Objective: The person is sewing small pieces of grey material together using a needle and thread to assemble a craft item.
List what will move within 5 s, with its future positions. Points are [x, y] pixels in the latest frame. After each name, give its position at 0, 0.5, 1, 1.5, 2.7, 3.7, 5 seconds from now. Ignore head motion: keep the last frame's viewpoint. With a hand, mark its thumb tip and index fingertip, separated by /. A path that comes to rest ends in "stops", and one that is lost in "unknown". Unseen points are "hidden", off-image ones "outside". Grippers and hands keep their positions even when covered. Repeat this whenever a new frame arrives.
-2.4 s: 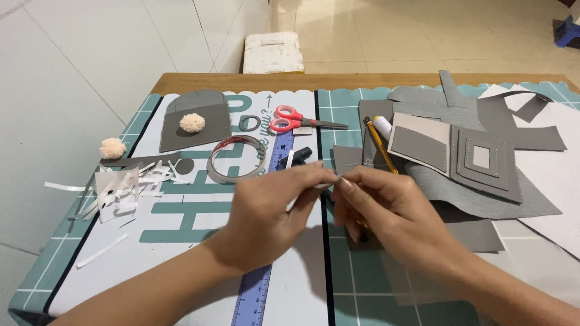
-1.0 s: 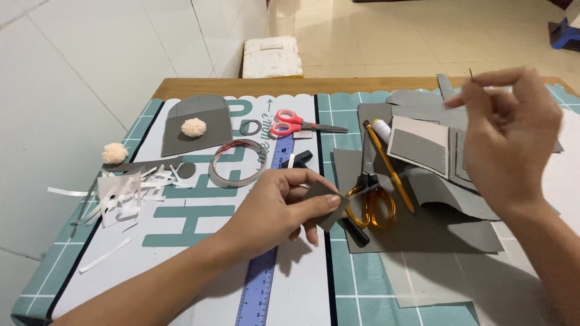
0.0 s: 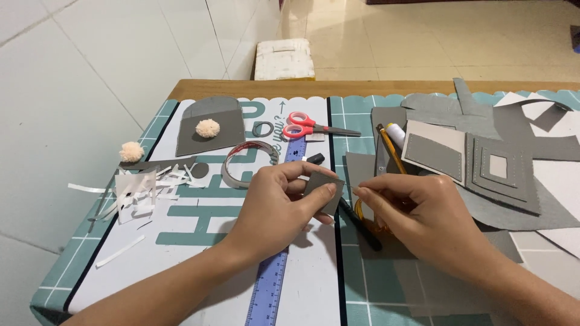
small grey leather square: [324, 193] [326, 195] [327, 195] [318, 181] [343, 202] [321, 178] [328, 240]
sewing needle with white thread: [350, 188] [351, 189] [351, 192] [354, 194] [377, 164] [409, 158] hidden
metal pronged stitching chisel: [306, 166] [306, 166] [306, 166] [306, 166] [306, 166] hidden [298, 191]
left hand: [334, 186]/[339, 183] [337, 189]/[342, 186] [339, 198]/[346, 193] [331, 183]/[338, 175] [355, 200]/[349, 209] [332, 186]/[335, 151] [309, 185]/[284, 178]
right hand: [361, 193]/[358, 204] [362, 197]/[357, 201] [362, 199]/[356, 204] [356, 190]/[360, 214] [384, 163]/[391, 176] [415, 157]/[410, 156] [375, 209]/[381, 202]

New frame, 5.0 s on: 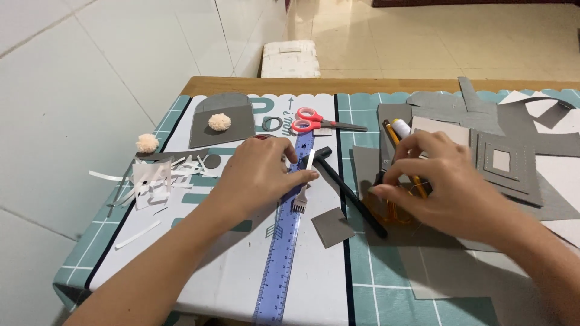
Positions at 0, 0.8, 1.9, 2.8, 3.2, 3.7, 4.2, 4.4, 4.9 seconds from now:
metal pronged stitching chisel: [305, 179] [297, 158] [327, 176] [332, 176] [330, 174] [326, 173] [326, 174] [326, 175] [335, 179]
small black hammer: [349, 193] [353, 181] [351, 186] stops
left hand: [316, 175]/[292, 168] [306, 171]/[308, 142] [335, 178]/[322, 170] [336, 185]/[323, 174] [333, 182]/[323, 172] [334, 179]/[317, 169] [334, 179]/[316, 170] [333, 179]/[316, 169] [339, 197]/[331, 185]
right hand: [379, 198]/[385, 193] [365, 200]/[385, 217] [348, 228]/[386, 224] stops

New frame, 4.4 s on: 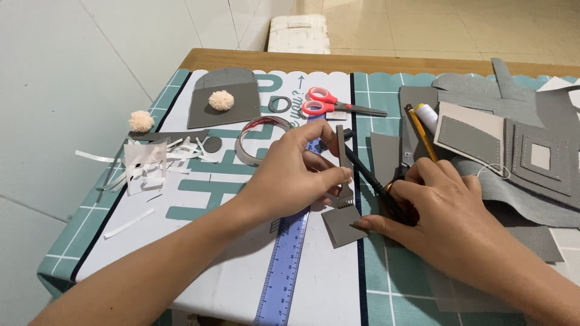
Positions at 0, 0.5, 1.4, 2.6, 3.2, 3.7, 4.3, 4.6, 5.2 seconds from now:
small grey leather square: [345, 225] [346, 227] [337, 203] [337, 203] [337, 203] [337, 203] [349, 213] stops
metal pronged stitching chisel: [343, 166] [355, 173] [351, 162] [348, 159] [348, 159] [348, 160] [357, 171] [351, 164] [333, 160]
small black hammer: [372, 179] [372, 179] [374, 173] [469, 143] [553, 84] [457, 161] [407, 115] [386, 134] [379, 142]
left hand: [349, 171]/[330, 159] [356, 192]/[348, 179] [348, 179]/[351, 164] [339, 173]/[354, 172] [341, 173]/[354, 173] [339, 176]/[354, 174] [356, 187]/[368, 180] [357, 177]/[365, 165] [339, 165]/[341, 157]
right hand: [363, 225]/[404, 220] [364, 224]/[405, 221] [390, 188]/[406, 211] [534, 180]/[556, 231] [531, 191]/[546, 241] [493, 206]/[525, 238] [369, 197]/[418, 186] [354, 215]/[410, 183] [356, 214]/[413, 194]

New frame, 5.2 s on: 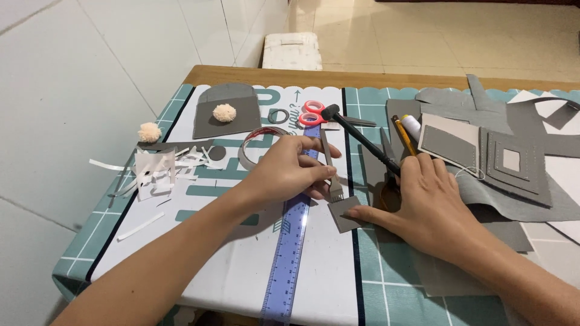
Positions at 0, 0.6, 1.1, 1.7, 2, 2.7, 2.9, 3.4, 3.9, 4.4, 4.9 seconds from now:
metal pronged stitching chisel: [330, 164] [331, 165] [336, 166] [343, 170] [344, 169] [345, 166] [345, 167] [344, 165] [344, 165] [348, 173] [327, 159]
small black hammer: [370, 147] [368, 148] [368, 149] [371, 147] [385, 124] [455, 140] [425, 161] [435, 154] [445, 145] [359, 141] [357, 149]
left hand: [336, 168]/[337, 161] [337, 169]/[338, 163] [339, 175]/[344, 168] [341, 184]/[347, 181] [336, 181]/[350, 184] [340, 179]/[353, 177] [343, 180]/[352, 179] [343, 180]/[354, 177] [341, 180]/[351, 180] [345, 184]/[354, 183] [333, 157]/[338, 158]
right hand: [351, 214]/[402, 194] [353, 216]/[403, 192] [353, 216]/[404, 194] [355, 214]/[405, 193] [409, 159]/[425, 189] [514, 186]/[530, 231] [499, 201]/[504, 219] [501, 193]/[513, 223] [497, 203]/[525, 220] [349, 211]/[401, 185] [347, 215]/[405, 193]

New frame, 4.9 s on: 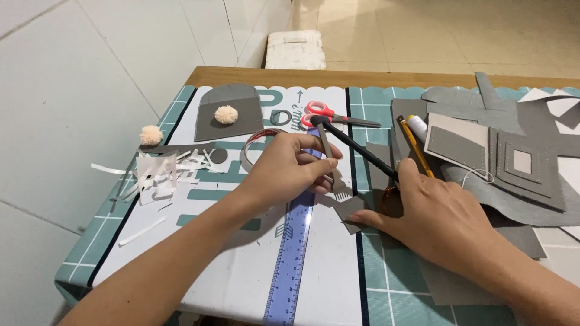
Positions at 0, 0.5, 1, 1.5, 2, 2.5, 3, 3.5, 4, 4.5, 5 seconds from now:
metal pronged stitching chisel: [331, 162] [330, 166] [329, 165] [327, 167] [325, 168] [334, 171] [333, 170] [339, 169] [346, 170] [350, 175] [350, 179]
small black hammer: [362, 152] [361, 153] [361, 154] [360, 154] [359, 154] [360, 155] [359, 157] [358, 158] [419, 101] [433, 168] [481, 142]
left hand: [336, 160]/[342, 161] [336, 167]/[338, 169] [335, 168]/[338, 169] [333, 168]/[335, 168] [332, 168]/[333, 167] [335, 180]/[340, 179] [334, 180]/[339, 178] [341, 181]/[347, 179] [343, 185]/[351, 186] [348, 189]/[351, 191] [345, 191]/[353, 193]
right hand: [352, 219]/[411, 197] [352, 219]/[410, 197] [352, 218]/[411, 197] [352, 219]/[412, 198] [352, 219]/[412, 198] [353, 219]/[411, 200] [353, 219]/[412, 200] [352, 218]/[412, 201] [466, 149]/[483, 191] [504, 203]/[526, 218] [553, 178]/[571, 240]

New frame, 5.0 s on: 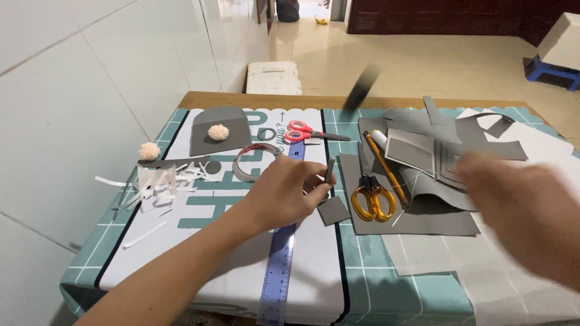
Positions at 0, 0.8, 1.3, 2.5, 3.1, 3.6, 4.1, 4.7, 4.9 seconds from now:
small grey leather square: [333, 211] [333, 211] [333, 211] [355, 191] [341, 190] [337, 183] [341, 191] [345, 198] [345, 198]
sewing needle with white thread: [399, 218] [399, 218] [399, 218] hidden hidden hidden [386, 215] [359, 188] [361, 188]
metal pronged stitching chisel: [328, 176] [328, 174] [329, 177] [316, 199] [302, 218] [302, 218] [302, 218] hidden hidden
small black hammer: [417, 140] [411, 145] [409, 133] [336, 171] stops
left hand: [325, 187]/[331, 189] [326, 187]/[334, 189] [327, 187]/[332, 192] [326, 194]/[314, 182] [345, 187]/[344, 185] [342, 182]/[342, 172] [346, 188]/[345, 182] [351, 193]/[352, 188] [350, 193]/[351, 188]
right hand: [466, 164]/[484, 208] [447, 191]/[467, 213] [434, 166]/[445, 190] [362, 192]/[361, 207] [386, 182]/[383, 189] [403, 220]/[402, 229] [390, 213]/[388, 223] [366, 191]/[360, 203] [367, 192]/[360, 201]

